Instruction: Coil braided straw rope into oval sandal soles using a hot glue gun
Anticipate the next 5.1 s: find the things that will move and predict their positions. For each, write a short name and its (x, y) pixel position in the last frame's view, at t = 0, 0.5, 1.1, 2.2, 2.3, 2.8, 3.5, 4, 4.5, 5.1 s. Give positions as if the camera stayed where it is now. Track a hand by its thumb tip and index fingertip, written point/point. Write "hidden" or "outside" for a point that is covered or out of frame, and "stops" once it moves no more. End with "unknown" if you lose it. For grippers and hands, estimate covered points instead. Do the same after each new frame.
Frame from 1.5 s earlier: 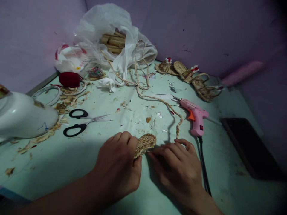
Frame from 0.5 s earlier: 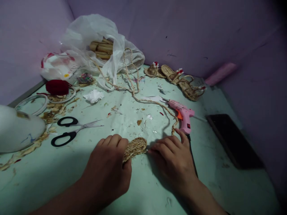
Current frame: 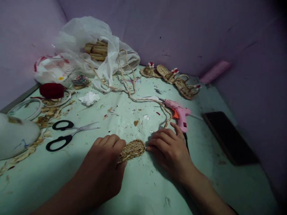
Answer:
braided straw rope: (156, 101) (155, 101) (154, 100) (149, 100) (149, 100) (149, 99) (150, 99) (154, 99) (157, 98) (159, 101)
left hand: (119, 159)/(124, 157) (120, 159)/(125, 155) (121, 160)/(126, 154) (124, 159)/(127, 156) (124, 159)/(127, 156) (124, 159)/(127, 157) (119, 163)/(125, 155) (129, 159)/(131, 152) (127, 154)/(130, 154) (127, 154)/(131, 155)
right hand: (148, 145)/(148, 146) (147, 140)/(147, 142) (146, 155)/(145, 150) (134, 157)/(131, 155) (134, 156)/(130, 156) (133, 157)/(131, 158) (133, 156)/(131, 157) (140, 157)/(140, 148) (150, 150)/(146, 147) (151, 148)/(150, 151)

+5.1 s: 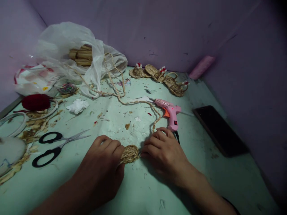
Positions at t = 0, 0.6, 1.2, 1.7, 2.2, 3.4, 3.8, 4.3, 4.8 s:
coiled straw sandal sole: (126, 155) (125, 154) (127, 154) (126, 155) (126, 155) (118, 148) (118, 149) (119, 149) (121, 150)
pink hot glue gun: (170, 110) (170, 110) (170, 110) (170, 110) (170, 110) (173, 151) (173, 151) (172, 150) (174, 149)
left hand: (119, 160)/(124, 161) (118, 159)/(124, 158) (119, 159)/(123, 161) (119, 159)/(124, 158) (119, 159)/(124, 156) (113, 151)/(118, 144) (112, 151)/(118, 144) (113, 151)/(119, 144) (114, 152)/(121, 146)
right hand: (142, 151)/(143, 154) (146, 149)/(142, 152) (141, 152)/(142, 155) (177, 131)/(175, 145) (183, 119)/(180, 113) (175, 167)/(168, 159) (176, 167)/(169, 163) (174, 166)/(170, 160) (175, 163)/(172, 161)

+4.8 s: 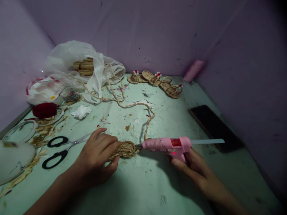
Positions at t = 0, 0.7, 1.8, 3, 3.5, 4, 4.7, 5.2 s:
coiled straw sandal sole: (122, 149) (124, 152) (125, 156) (126, 155) stops
braided straw rope: (144, 104) (144, 104) (144, 104) (147, 110) (147, 109) (146, 109) (145, 108) (144, 113)
pink hot glue gun: (171, 146) (171, 147) (175, 110) (172, 112) stops
left hand: (116, 152)/(122, 145) (118, 153)/(124, 148) (118, 159)/(127, 152) (118, 158)/(128, 153) (117, 159)/(127, 154) (117, 158)/(128, 155) (117, 158)/(128, 154) (118, 145)/(126, 143)
right hand: (173, 159)/(170, 158) (172, 159)/(169, 157) (170, 115)/(173, 120) (144, 151)/(145, 155) (144, 142)/(143, 147) (137, 142)/(140, 141) (135, 141)/(133, 144) (138, 152)/(138, 151)

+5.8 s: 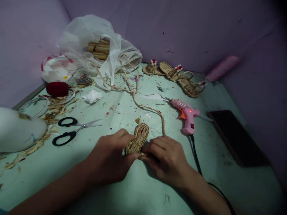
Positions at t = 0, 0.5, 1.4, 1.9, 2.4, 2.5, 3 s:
coiled straw sandal sole: (138, 140) (138, 141) (138, 140) (139, 140) (139, 142) (138, 142) (131, 134)
braided straw rope: (154, 111) (154, 111) (154, 110) (156, 111) (157, 112) (156, 112) (148, 110)
left hand: (133, 152)/(134, 145) (131, 157)/(134, 149) (131, 156)/(132, 152) (132, 155)/(133, 153) (132, 157)/(133, 149) (132, 157)/(133, 149) (125, 154)/(129, 142)
right hand: (141, 156)/(145, 155) (147, 154)/(143, 154) (148, 150)/(148, 154) (145, 146)/(148, 150) (152, 151)/(151, 158) (153, 152)/(151, 160) (153, 152)/(147, 157)

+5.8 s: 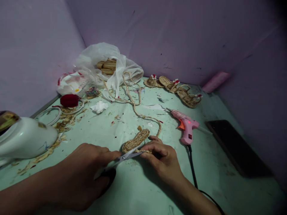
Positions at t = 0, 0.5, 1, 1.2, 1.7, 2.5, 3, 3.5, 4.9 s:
pink hot glue gun: (186, 123) (186, 123) (186, 123) (186, 123) (186, 123) (188, 135) (175, 157) hidden (177, 145)
black-handled scissors: hidden (122, 159) (102, 136) (97, 131) stops
right hand: (141, 152)/(140, 155) (140, 152)/(140, 155) (140, 158)/(139, 160) (138, 164)/(137, 157) (187, 128)/(194, 134) (193, 152)/(182, 148) (185, 175)/(169, 159) unknown

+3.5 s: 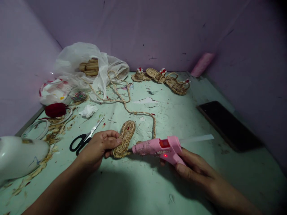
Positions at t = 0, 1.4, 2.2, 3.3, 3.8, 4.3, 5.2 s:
coiled straw sandal sole: (124, 139) (126, 140) (126, 140) (128, 142) (129, 142) (128, 140) (124, 147)
pink hot glue gun: hidden (169, 135) (172, 130) (174, 128) (175, 128) (175, 129) (179, 99)
left hand: (124, 141)/(119, 140) (125, 141)/(121, 141) (124, 142)/(121, 141) (126, 143)/(122, 142) (126, 144)/(122, 143) (125, 142)/(121, 142) (123, 148)/(122, 150)

